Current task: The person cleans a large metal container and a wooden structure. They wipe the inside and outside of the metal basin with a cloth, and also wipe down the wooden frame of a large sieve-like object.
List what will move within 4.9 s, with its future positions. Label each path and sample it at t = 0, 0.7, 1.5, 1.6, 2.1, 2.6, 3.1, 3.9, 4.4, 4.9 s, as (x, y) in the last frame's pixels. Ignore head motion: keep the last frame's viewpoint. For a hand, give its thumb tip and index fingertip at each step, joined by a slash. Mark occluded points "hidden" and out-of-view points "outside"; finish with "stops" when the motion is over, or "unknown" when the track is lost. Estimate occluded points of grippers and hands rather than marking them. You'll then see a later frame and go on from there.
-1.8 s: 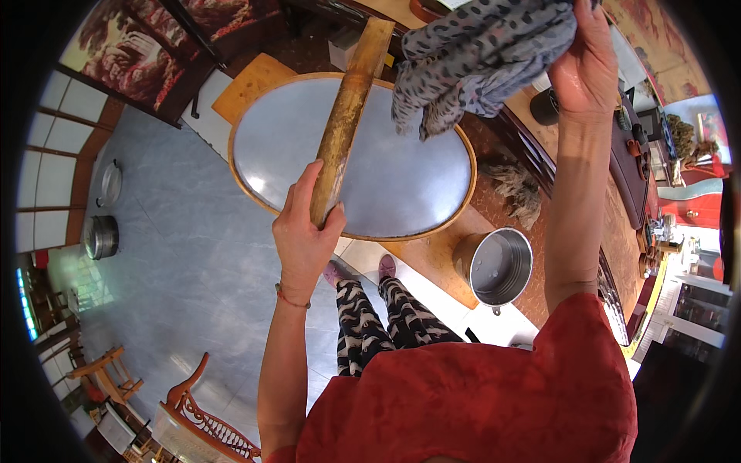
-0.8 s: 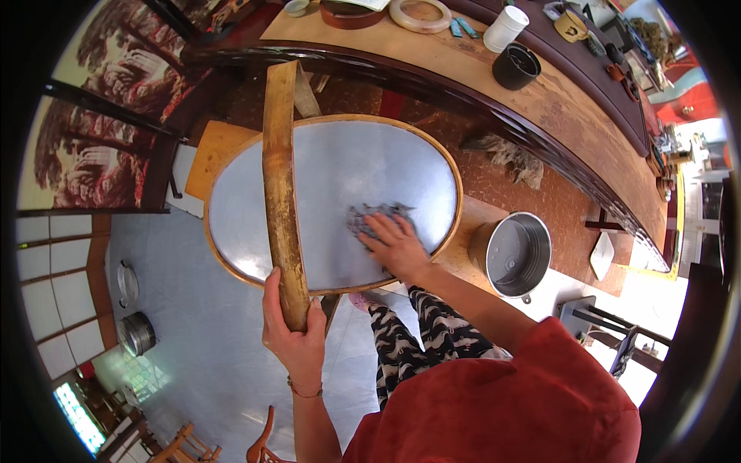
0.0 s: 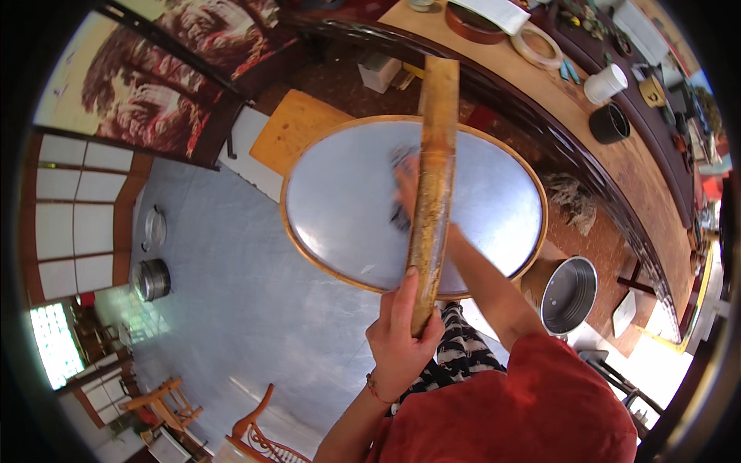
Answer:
grey spotted cloth: (404, 185) (360, 216) (326, 176) (324, 178) (322, 182) (319, 197) (327, 216) (379, 249) (333, 244) (322, 236)
left hand: (436, 309)/(415, 270) (446, 318)/(426, 277) (441, 318)/(425, 273) (441, 317)/(426, 273) (446, 317)/(432, 273) (446, 316)/(433, 271) (449, 311)/(440, 268) (439, 321)/(425, 274) (443, 314)/(439, 273) (450, 306)/(447, 272)
right hand: (410, 200)/(407, 180) (355, 209)/(344, 197) (318, 170)/(304, 164) (315, 179)/(301, 174) (314, 180)/(299, 176) (314, 193)/(296, 197) (329, 213)/(312, 213) (382, 258)/(362, 253) (326, 254)/(320, 254) (314, 240)/(311, 239)

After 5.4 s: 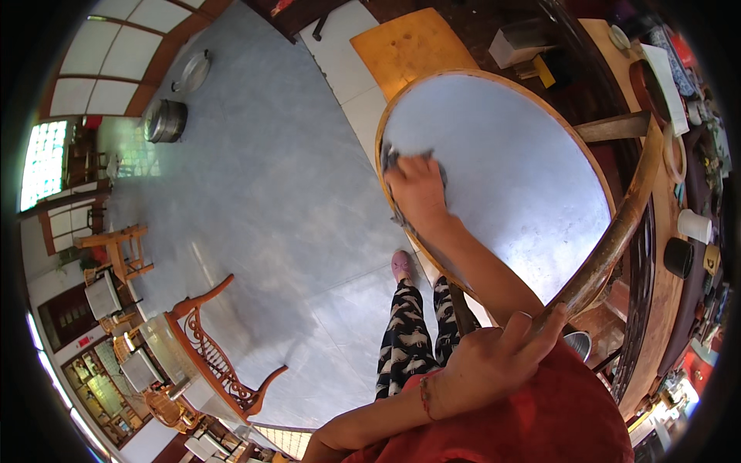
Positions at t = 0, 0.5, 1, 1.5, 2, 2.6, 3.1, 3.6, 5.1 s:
grey spotted cloth: (410, 183) (389, 186) (404, 195) (423, 228) (410, 143) (442, 214) (534, 306) (522, 296) (608, 241)
left hand: (525, 335)/(553, 306) (517, 337)/(552, 303) (519, 339)/(551, 305) (516, 339)/(549, 303) (522, 342)/(556, 309) (513, 339)/(534, 293) (520, 316)/(509, 281) (488, 307)/(480, 278) (466, 343)/(475, 287)
right hand: (394, 183)/(392, 183) (385, 174)/(384, 174) (394, 195)/(391, 194) (407, 233)/(409, 231) (400, 125)/(398, 122) (411, 200)/(408, 197) (469, 283)/(467, 279) (460, 278)/(458, 275) (574, 211)/(579, 206)

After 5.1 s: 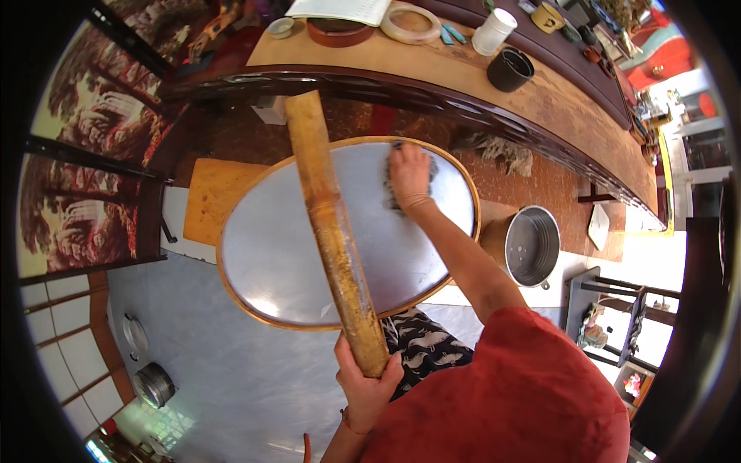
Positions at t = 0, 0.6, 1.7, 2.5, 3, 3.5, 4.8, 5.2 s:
grey spotted cloth: (410, 177) (446, 211) (449, 194) (402, 176) (430, 193) (445, 198) (438, 202) (446, 233)
left hand: (391, 357)/(349, 327) (450, 315)/(444, 294) (442, 205)/(439, 187) (408, 178)/(406, 156) (435, 187)/(437, 165) (446, 193)/(446, 171) (443, 202)/(447, 181) (442, 235)/(456, 211)
right hand: (399, 166)/(399, 158) (459, 176)/(460, 162) (451, 180)/(443, 170) (453, 183)/(446, 171) (454, 183)/(447, 173) (456, 189)/(449, 176) (450, 251)/(458, 206) (451, 254)/(460, 204)

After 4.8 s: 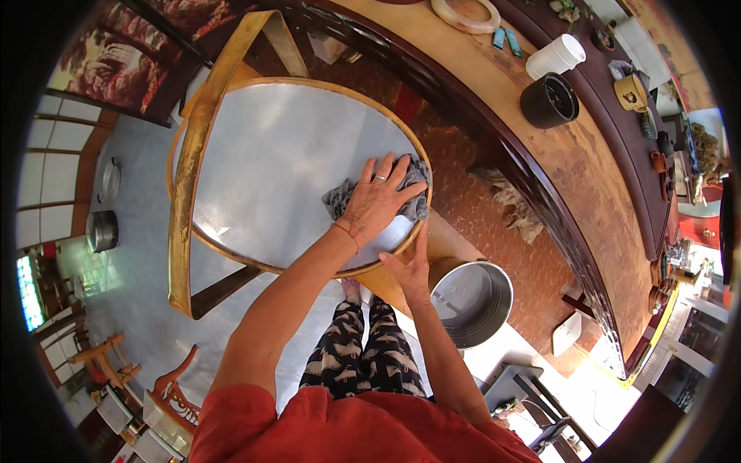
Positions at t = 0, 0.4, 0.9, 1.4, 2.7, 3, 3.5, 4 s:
grey spotted cloth: (380, 193) (364, 229) (318, 253) (372, 223) (332, 206) (323, 229) (424, 219) (389, 213)
left hand: (398, 202)/(416, 184) (374, 234)/(404, 219) (308, 265)/(339, 262) (343, 281)/(360, 253) (214, 280)/(186, 221) (168, 266)/(153, 213) (182, 159)/(178, 104) (150, 196)/(143, 136)
right hand: (378, 257)/(421, 221) (375, 260)/(421, 218) (386, 265)/(425, 220) (362, 263)/(362, 230) (310, 222)/(301, 199) (300, 251)/(290, 231) (396, 237)/(422, 209) (383, 209)/(389, 201)

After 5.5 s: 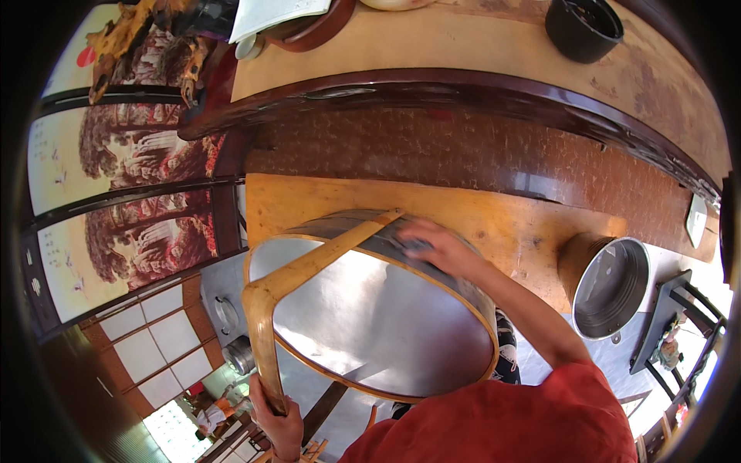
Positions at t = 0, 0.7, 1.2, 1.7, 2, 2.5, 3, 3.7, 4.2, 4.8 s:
grey spotted cloth: (412, 236) (476, 253) (482, 253) (459, 245) (460, 243) (490, 261) (486, 273) (475, 264) (455, 238) (415, 227)
left hand: (286, 402)/(253, 375) (286, 402)/(250, 375) (287, 409)/(251, 383) (278, 400)/(246, 373) (276, 393)/(241, 363) (275, 386)/(240, 351) (269, 390)/(231, 356) (264, 389)/(233, 357) (280, 393)/(241, 360) (283, 398)/(249, 368)
right hand: (410, 257)/(402, 242) (464, 254)/(462, 242) (473, 250)/(474, 239) (451, 251)/(448, 237) (454, 249)/(452, 235) (484, 268)/(486, 257) (481, 281)/(483, 267) (471, 272)/(472, 256) (444, 245)/(441, 231) (412, 241)/(403, 231)

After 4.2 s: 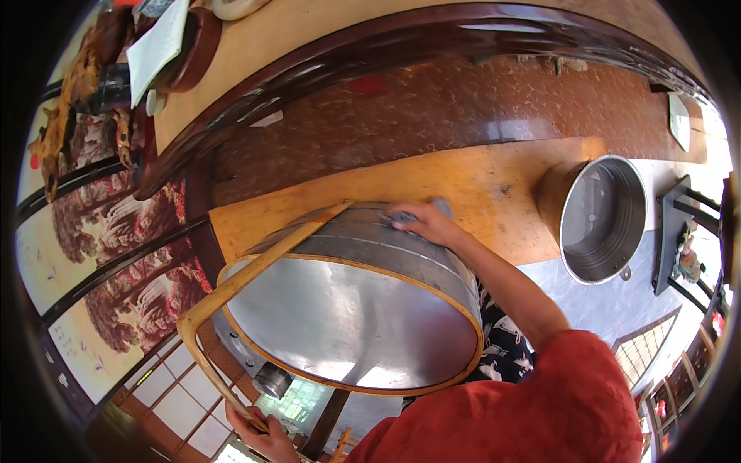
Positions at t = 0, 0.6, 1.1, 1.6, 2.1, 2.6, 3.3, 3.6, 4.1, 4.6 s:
grey spotted cloth: (405, 216) (355, 221) (361, 216) (387, 203) (466, 251) (474, 290) (467, 281) (468, 329) (461, 265) (447, 257)
left hand: (274, 419)/(231, 396) (281, 422)/(241, 402) (280, 420)/(238, 400) (275, 424)/(238, 403) (267, 409)/(223, 390) (234, 393)/(199, 371) (233, 385)/(198, 362) (232, 389)/(200, 367) (237, 392)/(189, 363) (242, 396)/(213, 376)
right hand: (395, 228)/(389, 214) (356, 236)/(346, 228) (359, 226)/(352, 218) (376, 214)/(373, 206) (461, 256)/(461, 243) (464, 301)/(468, 286) (457, 286)/(465, 270) (453, 333)/(464, 317) (452, 279)/(457, 254) (439, 269)/(430, 249)

